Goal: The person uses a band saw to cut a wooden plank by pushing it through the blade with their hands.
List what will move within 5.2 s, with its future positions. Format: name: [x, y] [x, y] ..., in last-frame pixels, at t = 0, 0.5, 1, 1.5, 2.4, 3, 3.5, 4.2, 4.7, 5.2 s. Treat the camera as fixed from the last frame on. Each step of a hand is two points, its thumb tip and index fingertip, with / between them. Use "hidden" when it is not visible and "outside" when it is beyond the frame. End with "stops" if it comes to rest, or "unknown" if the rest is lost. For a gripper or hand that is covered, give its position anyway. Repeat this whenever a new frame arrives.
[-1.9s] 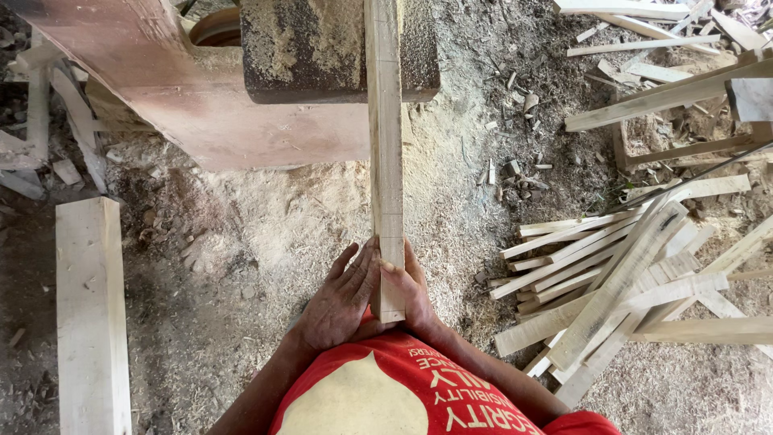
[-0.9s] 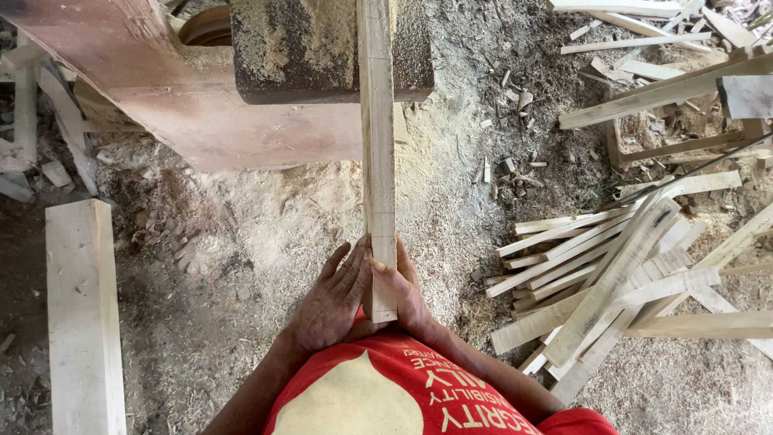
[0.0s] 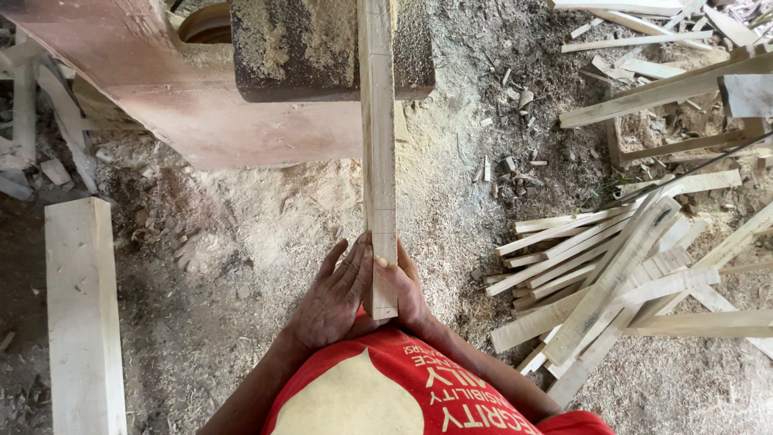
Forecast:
long pale wooden plank: [378, 138] [369, 131] [363, 124] [374, 135] [364, 135] [370, 135] stops
left hand: [387, 320]/[372, 250] [378, 318]/[363, 255] [377, 311]/[354, 262] [363, 294]/[367, 253] [367, 306]/[365, 263] [370, 318]/[368, 257] [363, 312]/[365, 259] [371, 311]/[370, 257] [376, 312]/[374, 251] [378, 309]/[374, 246]
right hand: [381, 263]/[380, 233] [371, 261]/[371, 230] [369, 259]/[374, 221] [374, 266]/[377, 226] [370, 270]/[379, 222] [373, 267]/[370, 230] [373, 270]/[364, 232] [374, 267]/[371, 224] stops

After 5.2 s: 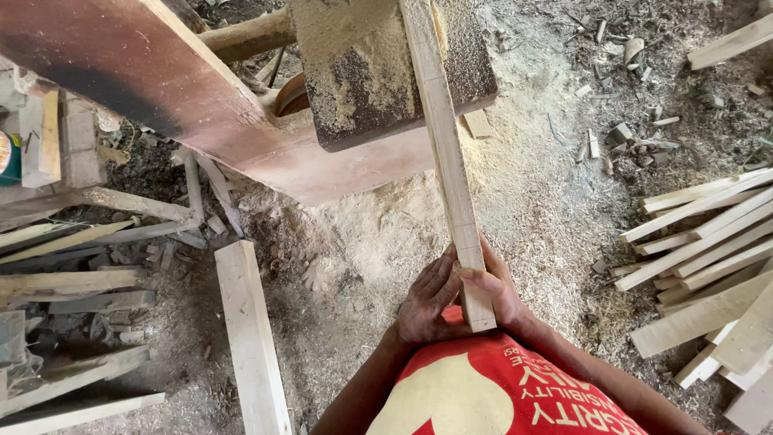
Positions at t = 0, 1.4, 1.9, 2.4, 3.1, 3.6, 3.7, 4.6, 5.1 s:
left hand: [479, 321]/[465, 262] [478, 322]/[462, 266] [475, 319]/[460, 265] [473, 317]/[459, 269] [473, 322]/[460, 266] [465, 311]/[458, 264] [468, 318]/[459, 268] [466, 315]/[457, 267] [472, 325]/[458, 265]

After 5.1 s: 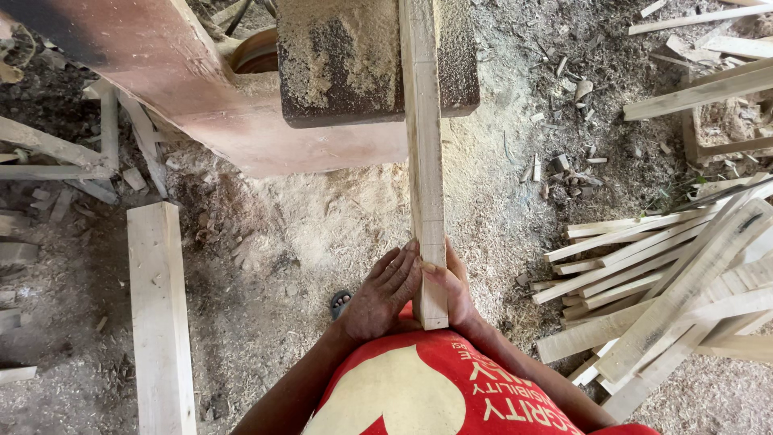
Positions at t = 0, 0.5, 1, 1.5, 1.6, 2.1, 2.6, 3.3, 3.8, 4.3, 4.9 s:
left hand: [424, 324]/[420, 263] [422, 316]/[419, 263] [415, 298]/[418, 260] [421, 308]/[419, 261] [416, 298]/[420, 259] [424, 308]/[420, 259] [420, 305]/[422, 260] [430, 311]/[421, 253] [428, 296]/[421, 247] [419, 285]/[420, 249] [421, 285]/[422, 247]
right hand: [430, 268]/[426, 232] [427, 266]/[421, 234] [429, 268]/[426, 230] [429, 266]/[425, 231] [429, 267]/[425, 231] [430, 265]/[425, 231] [430, 263]/[426, 229] [431, 255]/[432, 220] [429, 287]/[434, 228] stops

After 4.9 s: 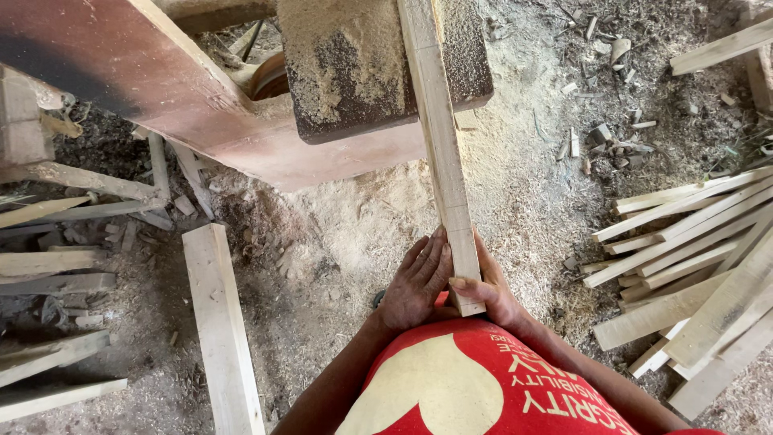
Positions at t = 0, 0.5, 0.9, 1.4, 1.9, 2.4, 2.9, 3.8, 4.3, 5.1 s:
left hand: [451, 282]/[447, 244] [454, 287]/[446, 246] [451, 281]/[446, 246] [456, 290]/[445, 240] [442, 281]/[442, 242] [449, 291]/[439, 241] [458, 306]/[443, 237] [457, 304]/[443, 236] [456, 294]/[443, 236] [449, 289]/[444, 237]

